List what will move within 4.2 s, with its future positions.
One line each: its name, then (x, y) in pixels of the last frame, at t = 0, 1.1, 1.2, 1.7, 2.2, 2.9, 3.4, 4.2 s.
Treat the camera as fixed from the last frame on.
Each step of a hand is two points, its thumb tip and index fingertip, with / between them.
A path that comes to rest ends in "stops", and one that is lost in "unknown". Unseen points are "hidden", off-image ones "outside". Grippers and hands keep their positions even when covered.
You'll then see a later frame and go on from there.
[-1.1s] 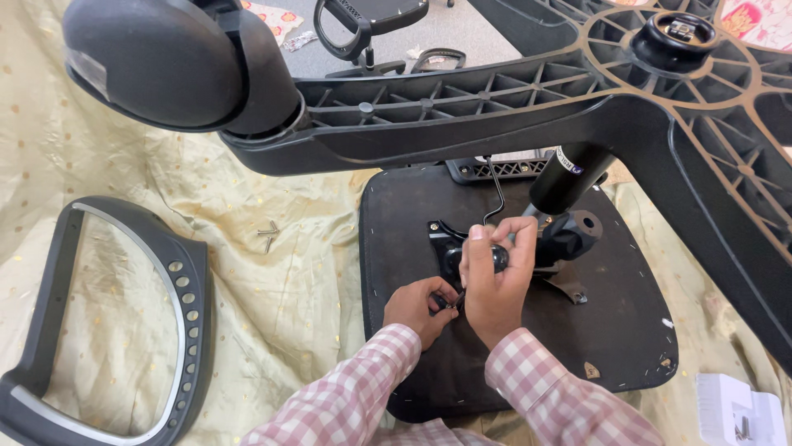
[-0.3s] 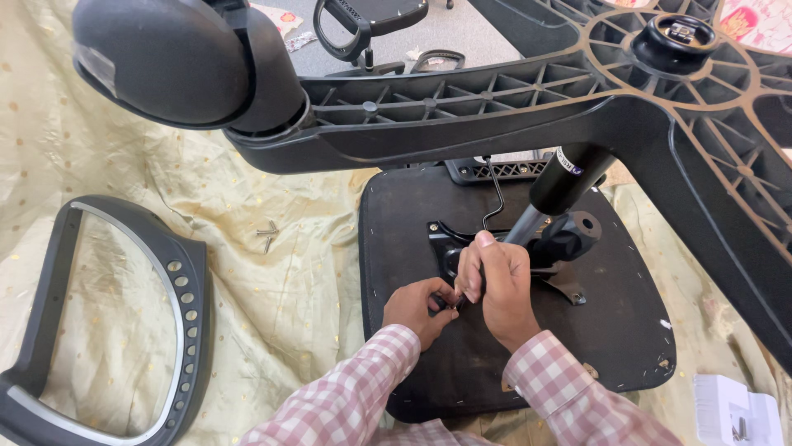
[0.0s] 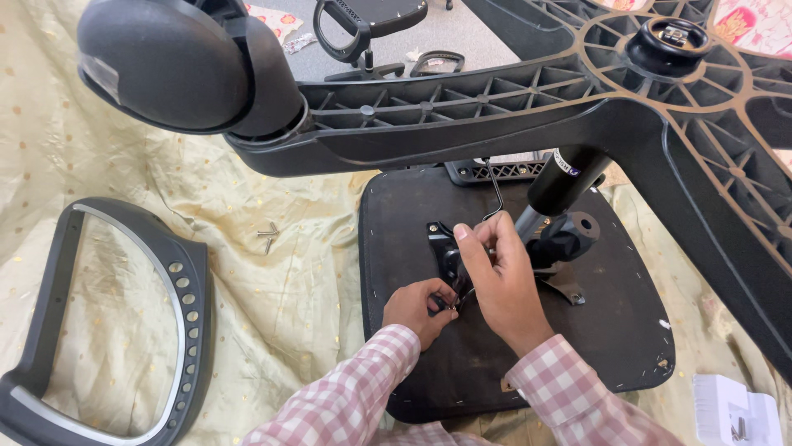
black-handled screwdriver: (474, 270) (487, 266) (489, 277) (487, 265) (485, 264) (491, 277) (490, 274) (501, 267)
right hand: (463, 230)/(476, 248) (508, 238)/(492, 242) (493, 234)/(483, 265) (467, 233)/(489, 249) (494, 247)/(484, 232) (475, 274)/(497, 262) (479, 279)/(504, 263) (481, 271)/(494, 232)

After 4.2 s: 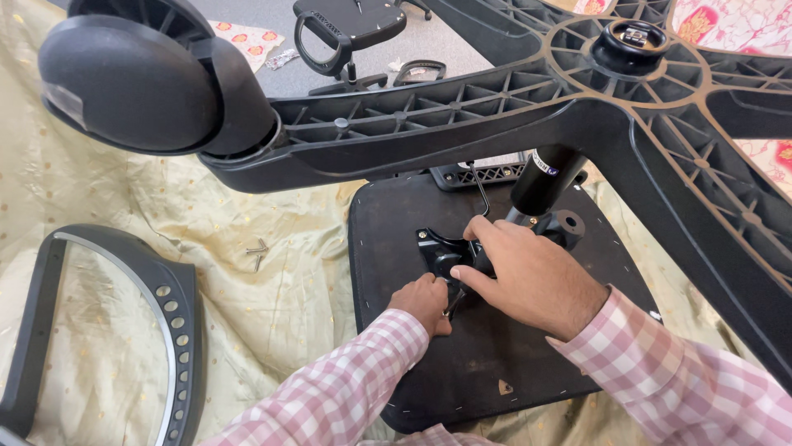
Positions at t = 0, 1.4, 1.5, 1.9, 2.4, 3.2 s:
black-handled screwdriver: (476, 270) (481, 282) (479, 281) (477, 287) (486, 284) (481, 279)
left hand: (446, 330)/(438, 299) (440, 330)/(445, 309) (439, 331)/(444, 310) (440, 332)/(444, 310) (439, 315)/(443, 310) (438, 325)/(439, 307)
right hand: (457, 275)/(468, 236) (473, 284)/(480, 283) (477, 291)/(467, 281) (485, 296)/(473, 287) (489, 292)/(491, 271) (468, 274)/(497, 267)

